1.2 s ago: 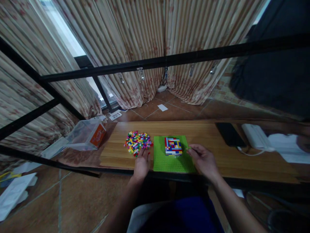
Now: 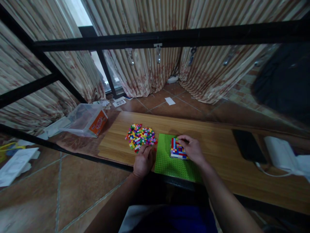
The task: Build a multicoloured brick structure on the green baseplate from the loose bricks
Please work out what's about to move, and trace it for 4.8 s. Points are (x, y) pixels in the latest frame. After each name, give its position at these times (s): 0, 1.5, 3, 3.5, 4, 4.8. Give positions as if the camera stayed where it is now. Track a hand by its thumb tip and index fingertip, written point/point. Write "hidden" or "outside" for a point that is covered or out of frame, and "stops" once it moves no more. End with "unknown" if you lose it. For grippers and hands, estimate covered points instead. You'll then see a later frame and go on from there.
small red brick: (155, 148) (154, 149) (177, 141) (178, 141) hidden hidden
right hand: (178, 140)/(176, 140) (157, 153)/(153, 154) (178, 141)/(176, 137) (178, 141)/(178, 137) (178, 137)/(181, 134) (174, 138)/(176, 136)

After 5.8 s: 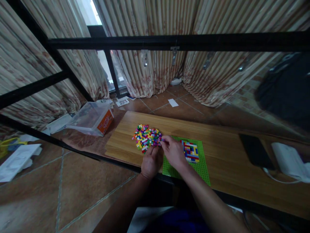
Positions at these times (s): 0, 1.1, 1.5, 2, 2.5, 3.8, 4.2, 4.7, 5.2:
small magenta brick: (161, 140) (186, 143) (186, 144) (187, 143) (188, 144) hidden hidden hidden hidden
small pink brick: hidden hidden hidden hidden hidden hidden (161, 141) (162, 144) (187, 146)
right hand: (162, 142)/(160, 140) (188, 144)/(185, 143) (188, 144)/(185, 144) (189, 142)/(188, 142) (188, 143)/(187, 144) (162, 139)/(162, 141) (162, 141)/(161, 141) (165, 143)/(161, 144) (190, 146)/(186, 145)

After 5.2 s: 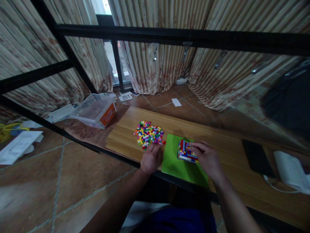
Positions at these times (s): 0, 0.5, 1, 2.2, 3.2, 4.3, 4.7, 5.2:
small yellow brick: hidden hidden hidden hidden hidden (166, 154) (194, 151) (187, 146)
left hand: (157, 151)/(162, 147) (158, 151)/(162, 147) (158, 151)/(162, 147) (158, 151)/(162, 147) (158, 152)/(163, 148) (161, 156)/(164, 150) stops
right hand: (192, 146)/(188, 145) (189, 145)/(183, 140) (189, 145)/(181, 137) (187, 143)/(187, 139) (193, 142)/(189, 141) (167, 156)/(164, 155) (194, 153)/(193, 152) (188, 146)/(187, 146)

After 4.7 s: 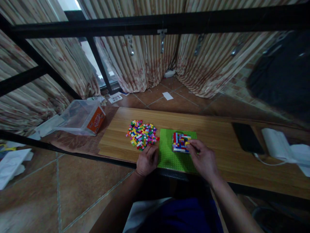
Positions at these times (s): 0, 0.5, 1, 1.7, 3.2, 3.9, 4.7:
small yellow brick: (187, 143) (180, 139) (179, 138) (179, 137) hidden hidden hidden
red brick: (158, 139) (158, 139) (158, 139) (158, 139) (158, 139) (158, 140) (166, 138)
left hand: (156, 153)/(159, 149) (156, 152)/(159, 150) (156, 153)/(160, 149) (156, 153)/(159, 149) (167, 166)/(165, 155) (168, 161)/(167, 154) (167, 160)/(167, 155)
right hand: (187, 145)/(186, 144) (181, 139)/(180, 139) (180, 138)/(181, 137) (178, 137)/(180, 136) (175, 127)/(175, 130) (157, 141)/(157, 139) (167, 138)/(164, 139)

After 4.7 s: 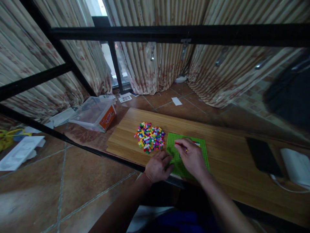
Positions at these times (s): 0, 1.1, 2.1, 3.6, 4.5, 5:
red brick: (175, 144) (191, 141) (190, 140) hidden hidden hidden
small lavender brick: hidden hidden hidden (180, 150) (191, 142) (196, 140)
right hand: (177, 144)/(173, 144) (191, 140)/(189, 132) (191, 142)/(189, 137) (180, 152)/(180, 150) (192, 143)/(190, 142) (195, 140)/(195, 140)

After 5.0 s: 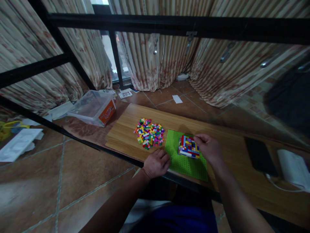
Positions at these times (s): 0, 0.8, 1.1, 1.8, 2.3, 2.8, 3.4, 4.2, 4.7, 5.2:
small green brick: hidden hidden hidden hidden hidden (169, 151) (183, 165) (192, 141) stops
small white brick: hidden hidden hidden hidden hidden (172, 150) (181, 165) (166, 150) stops
left hand: (170, 161)/(169, 160) (170, 161)/(168, 160) (170, 161)/(168, 160) (170, 161)/(169, 160) (170, 162)/(169, 160) (166, 154)/(167, 155) (182, 166)/(179, 170) (167, 152)/(167, 155) stops
right hand: (194, 138)/(194, 138) (190, 138)/(187, 139) (189, 138)/(187, 139) (161, 142)/(159, 143) (155, 139)/(153, 138) (174, 152)/(172, 153) (183, 166)/(180, 168) (193, 140)/(191, 141) (194, 140)/(193, 139) (192, 139)/(193, 136)

